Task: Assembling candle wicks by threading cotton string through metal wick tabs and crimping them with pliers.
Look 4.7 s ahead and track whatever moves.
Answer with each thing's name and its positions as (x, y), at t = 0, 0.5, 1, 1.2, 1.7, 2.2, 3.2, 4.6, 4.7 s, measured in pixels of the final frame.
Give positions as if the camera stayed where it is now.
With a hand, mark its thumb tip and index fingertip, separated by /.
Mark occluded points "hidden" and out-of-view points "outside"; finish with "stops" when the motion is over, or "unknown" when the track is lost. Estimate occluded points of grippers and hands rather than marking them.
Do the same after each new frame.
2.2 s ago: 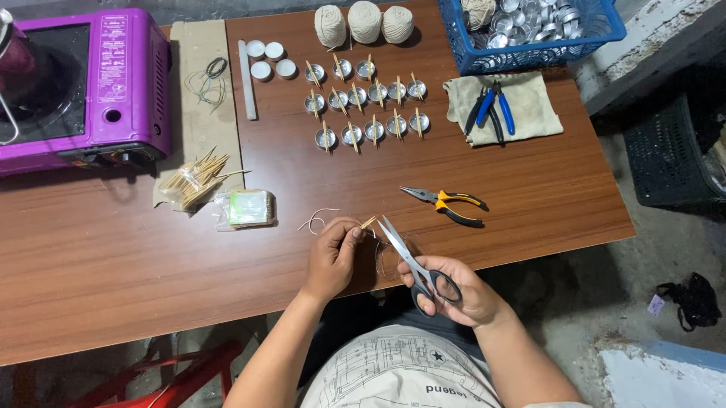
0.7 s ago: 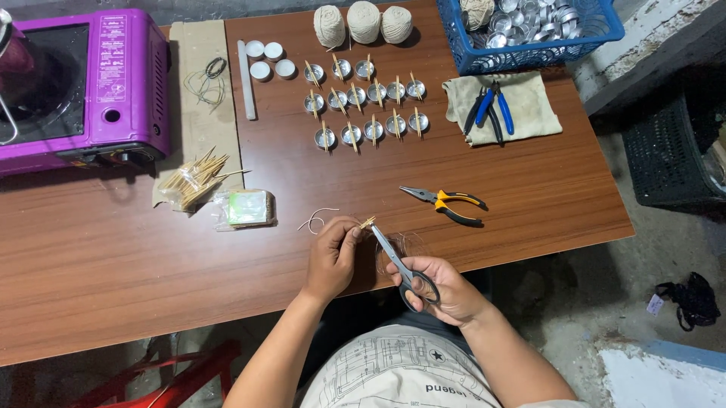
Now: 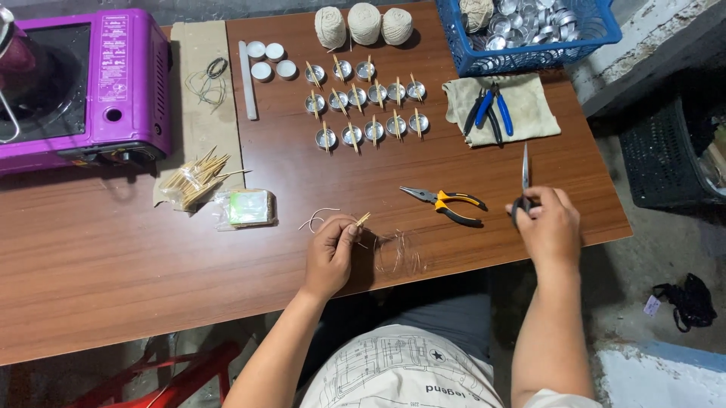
coil of thin wire: (402, 252) (402, 252) (389, 260) (391, 262) (389, 261) (387, 263) (402, 273) stops
right hand: (509, 212)/(526, 196) (518, 205)/(525, 189) (369, 239)/(369, 231) (371, 235)/(369, 231) (366, 232)/(361, 230) (370, 234)/(363, 231) (375, 229)/(365, 237) (377, 234)/(369, 229) (376, 234)/(369, 229)

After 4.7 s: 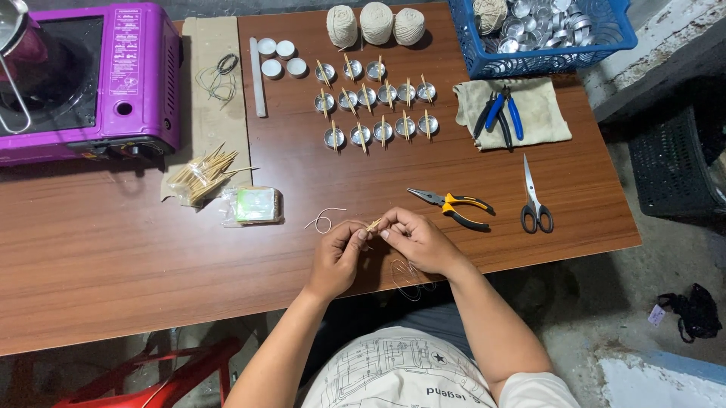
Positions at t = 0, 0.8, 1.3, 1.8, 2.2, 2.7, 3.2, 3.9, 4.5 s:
wooden toothpick holder with wick: (371, 228) (383, 247) (373, 230) (376, 231) (386, 253) (373, 240) (377, 238) (379, 251) (361, 202)
coil of thin wire: (410, 278) (407, 262) (408, 269) (409, 277) (415, 274) (406, 269) (405, 270) (410, 272) (433, 276)
left hand: (364, 229)/(369, 242) (376, 249)/(375, 259) (368, 235)/(368, 244) (369, 230)/(372, 243) (376, 254)/(375, 263) (368, 243)/(367, 245) (370, 240)/(373, 252) (370, 257)/(369, 258) (353, 209)/(360, 219)
right hand: (384, 234)/(377, 230) (380, 231)/(379, 233) (381, 232)/(381, 233) (380, 235)/(378, 237) (377, 237)/(376, 239) (377, 243)/(380, 242) (377, 240)/(376, 243) (380, 239)/(381, 241) (380, 214)/(377, 213)

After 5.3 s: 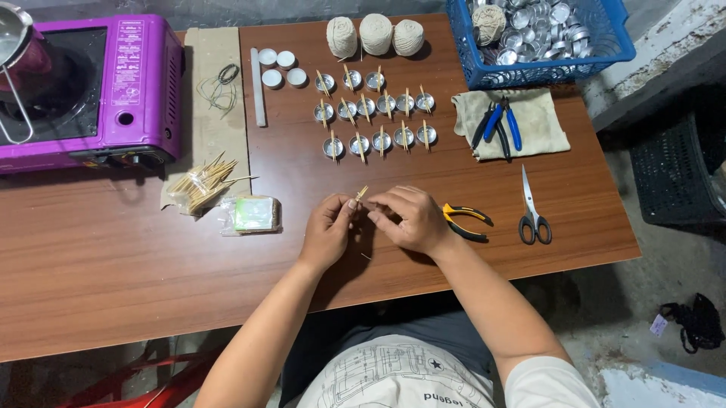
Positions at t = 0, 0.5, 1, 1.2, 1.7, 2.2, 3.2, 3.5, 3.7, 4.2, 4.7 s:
wooden toothpick holder with wick: (358, 196) (367, 202) (367, 203) (367, 203) (368, 203) (369, 206) (370, 211) (367, 207) (365, 202) (367, 206) (368, 209)
coil of thin wire: hidden hidden hidden (400, 248) (400, 253) (404, 250) (397, 240) (400, 244) (397, 248) (406, 251) (413, 256)
left hand: (354, 200)/(360, 209) (359, 204)/(362, 215) (361, 205)/(362, 216) (360, 206)/(363, 214) (362, 208)/(367, 205) (362, 211)/(366, 209) (365, 221)/(369, 212) (366, 210)/(369, 209) (359, 204)/(362, 207) (358, 207)/(360, 212) (363, 209)/(362, 217)
right hand: (370, 212)/(368, 203) (372, 214)/(367, 212) (376, 217)/(373, 213) (377, 219)/(374, 217) (377, 219)/(374, 219) (376, 222)/(372, 214) (375, 211)/(371, 207) (372, 211)/(368, 208) (369, 217)/(367, 213) (373, 215)/(372, 214) (372, 214)/(364, 204)

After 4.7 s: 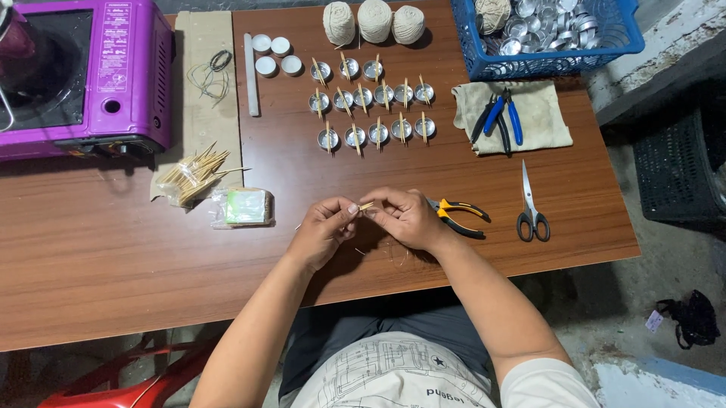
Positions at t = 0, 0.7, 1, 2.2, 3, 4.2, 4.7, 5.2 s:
left hand: (359, 206)/(358, 214) (360, 207)/(365, 204) (357, 206)/(362, 200) (360, 212)/(366, 211) (363, 212)/(368, 211) (362, 214)/(367, 215) (362, 209)/(365, 214) (363, 216)/(362, 222)

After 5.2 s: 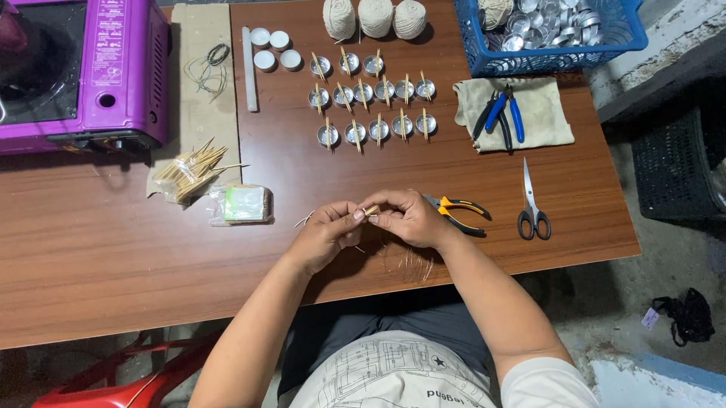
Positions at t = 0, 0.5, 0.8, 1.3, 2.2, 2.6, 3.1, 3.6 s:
black-handled scissors: (532, 206) (532, 206) (532, 206) (532, 206) (532, 209) (481, 244) (403, 258) (402, 255)
coil of thin wire: (410, 262) (412, 262) (410, 262) (443, 257) stops
left hand: (364, 214)/(363, 220) (370, 216)/(368, 216) (373, 214)/(371, 216) (370, 212)/(372, 209) (375, 212)/(376, 209) (372, 209)/(372, 208) (373, 210)/(372, 210) (371, 213)/(372, 216)
right hand: (365, 219)/(355, 207) (373, 221)/(369, 212) (373, 215)/(368, 211) (385, 207)/(379, 193) (533, 234)/(540, 206) (486, 261)/(465, 240) (411, 270)/(390, 256) (409, 268)/(385, 250)

